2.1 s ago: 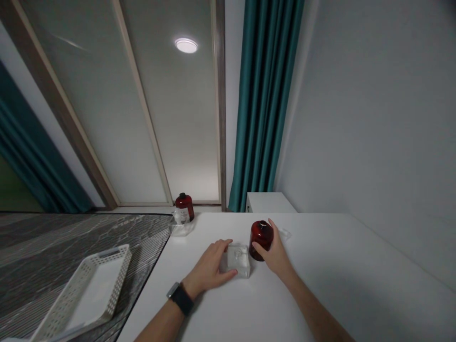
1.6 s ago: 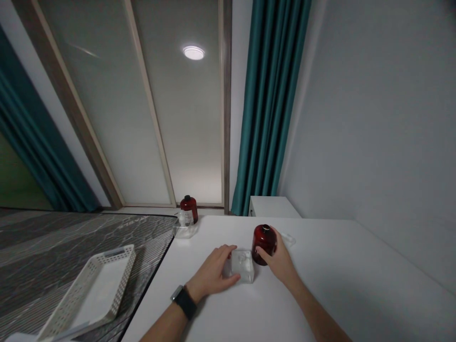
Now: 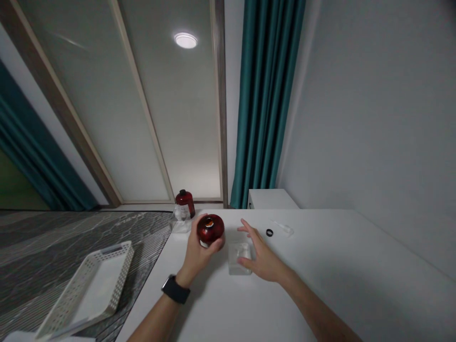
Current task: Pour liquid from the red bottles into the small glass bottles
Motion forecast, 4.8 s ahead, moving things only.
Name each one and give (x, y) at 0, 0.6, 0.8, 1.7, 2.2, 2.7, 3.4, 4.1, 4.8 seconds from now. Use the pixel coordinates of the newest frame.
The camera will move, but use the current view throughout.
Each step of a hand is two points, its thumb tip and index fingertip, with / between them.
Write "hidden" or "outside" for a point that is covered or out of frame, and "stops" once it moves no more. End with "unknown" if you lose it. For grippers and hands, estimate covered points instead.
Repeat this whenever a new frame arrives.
red bottle with white label: (210, 231) (208, 236) (210, 236) (218, 231) (221, 231) (221, 232) (223, 230) stops
small square clear glass bottle: (239, 257) (241, 250) (243, 248) (242, 247) (242, 249) stops
left hand: (219, 235)/(207, 216) (208, 230)/(202, 218) (214, 236)/(206, 218) (220, 245)/(219, 217) (221, 241)/(228, 219) (222, 241)/(229, 223) (219, 236)/(234, 222) stops
right hand: (239, 259)/(241, 220) (243, 255)/(244, 229) (243, 254)/(245, 228) (243, 261)/(243, 234) stops

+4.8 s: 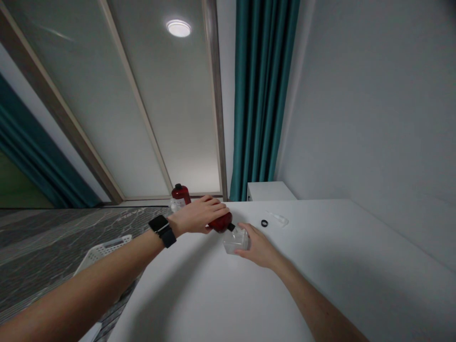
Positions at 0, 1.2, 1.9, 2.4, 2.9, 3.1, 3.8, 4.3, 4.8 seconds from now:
red bottle with white label: (218, 219) (219, 219) (219, 219) (220, 219) (220, 219) (219, 221) (214, 220) (215, 228) (216, 229)
small square clear glass bottle: (236, 240) (236, 241) (236, 241) (235, 241) (235, 241) (236, 240) (236, 237) (234, 229) (237, 226)
left hand: (214, 225)/(230, 214) (214, 223)/(232, 214) (215, 222)/(231, 214) (215, 222)/(232, 214) (214, 223)/(231, 215) (215, 226)/(231, 214) (218, 231)/(215, 208) (220, 232)/(213, 213) (220, 234)/(214, 214)
right hand: (236, 252)/(236, 224) (236, 251)/(236, 225) (237, 251)/(236, 225) (237, 252)/(236, 226) (236, 251)/(236, 225) (237, 251)/(236, 225) (238, 249)/(236, 223) (241, 240)/(243, 214) (244, 236)/(246, 211)

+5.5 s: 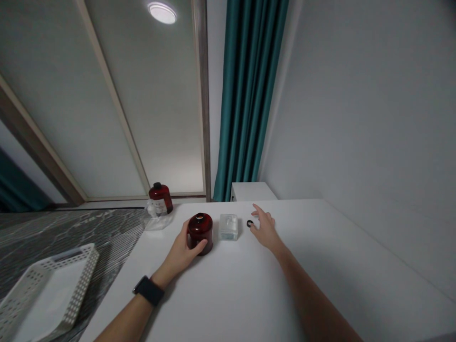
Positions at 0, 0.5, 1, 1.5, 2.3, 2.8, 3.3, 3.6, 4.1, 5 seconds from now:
red bottle with white label: (200, 233) (201, 232) (201, 233) (202, 238) (211, 243) (209, 243) (211, 242) (211, 244) (208, 242) (208, 241)
black bottle cap: (249, 223) (250, 224) (252, 217) (230, 229) (225, 234) (226, 230) (228, 228) (225, 231) (226, 230) (229, 232)
left hand: (205, 237)/(199, 217) (205, 238)/(198, 218) (205, 239)/(199, 217) (208, 245)/(201, 220) (206, 246)/(207, 228) (216, 259)/(207, 226) (216, 258)/(210, 227) (215, 258)/(211, 228) (207, 255)/(209, 232) (207, 256)/(206, 230)
right hand: (252, 225)/(251, 206) (251, 226)/(249, 209) (252, 222)/(245, 212) (230, 232)/(227, 226) (227, 238)/(227, 235) (227, 235)/(228, 235) (230, 231)/(234, 233) (227, 235)/(229, 233) (232, 232)/(225, 224) (232, 234)/(226, 230)

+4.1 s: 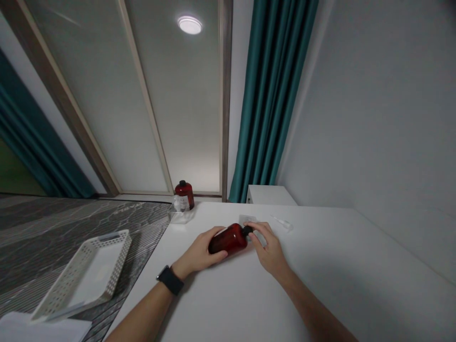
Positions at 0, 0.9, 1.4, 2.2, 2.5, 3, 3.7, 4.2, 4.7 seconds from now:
red bottle with white label: (228, 240) (227, 239) (229, 238) (230, 237) (230, 238) (231, 240) (236, 246) stops
left hand: (227, 253)/(229, 230) (226, 254)/(226, 228) (227, 252)/(226, 225) (229, 252)/(227, 225) (228, 252)/(226, 224) (229, 254)/(228, 226) (234, 260)/(234, 231) stops
right hand: (252, 233)/(245, 225) (252, 235)/(246, 230) (252, 238)/(247, 229) (252, 240)/(247, 225) (255, 239)/(251, 221) (252, 239)/(252, 236) (258, 238)/(248, 230) (260, 234)/(250, 222) (260, 233)/(250, 218)

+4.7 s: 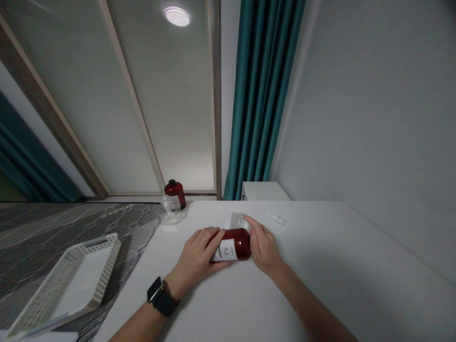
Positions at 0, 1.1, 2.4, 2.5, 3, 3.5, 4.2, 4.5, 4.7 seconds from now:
red bottle with white label: (230, 245) (226, 235) (214, 238) (214, 237) (209, 218) (205, 198) stops
black bottle cap: hidden (244, 225) (214, 220) (214, 220) (208, 201) (204, 183) stops
left hand: (230, 258)/(227, 232) (227, 249)/(219, 221) (203, 230)/(206, 226) (202, 229)/(205, 227) (197, 226)/(201, 231) (204, 233)/(209, 237) (207, 236)/(211, 242) stops
right hand: (252, 231)/(242, 216) (248, 232)/(248, 214) (220, 236)/(220, 225) (217, 234)/(220, 222) (209, 212)/(207, 200) (204, 191)/(202, 185) (204, 190)/(204, 183) unknown

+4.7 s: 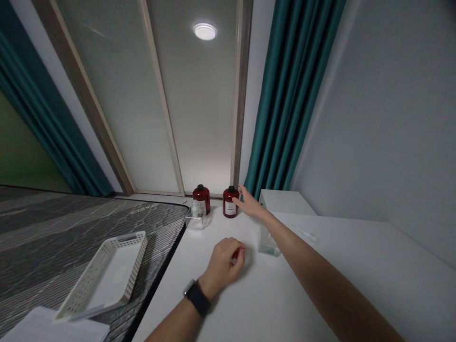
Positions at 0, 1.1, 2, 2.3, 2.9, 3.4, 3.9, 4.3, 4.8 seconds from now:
small square clear glass bottle: (268, 243) (268, 243) (263, 255) stops
white pump top with tube: (308, 235) (308, 235) (308, 235) (308, 235) (312, 235) (309, 235) (306, 235) (284, 236) (289, 245)
left hand: (241, 249)/(245, 256) (247, 253)/(250, 253) (253, 265)/(252, 237) (253, 263)/(253, 239) (252, 261)/(251, 238) (252, 260)/(251, 237) (252, 261)/(252, 238) stops
right hand: (232, 198)/(235, 184) (275, 243)/(279, 219) (268, 265)/(270, 232) (272, 260)/(269, 234) (312, 237)/(302, 228) (313, 240)/(306, 230) (309, 238)/(304, 227) (292, 243)/(288, 234) (301, 248)/(291, 242)

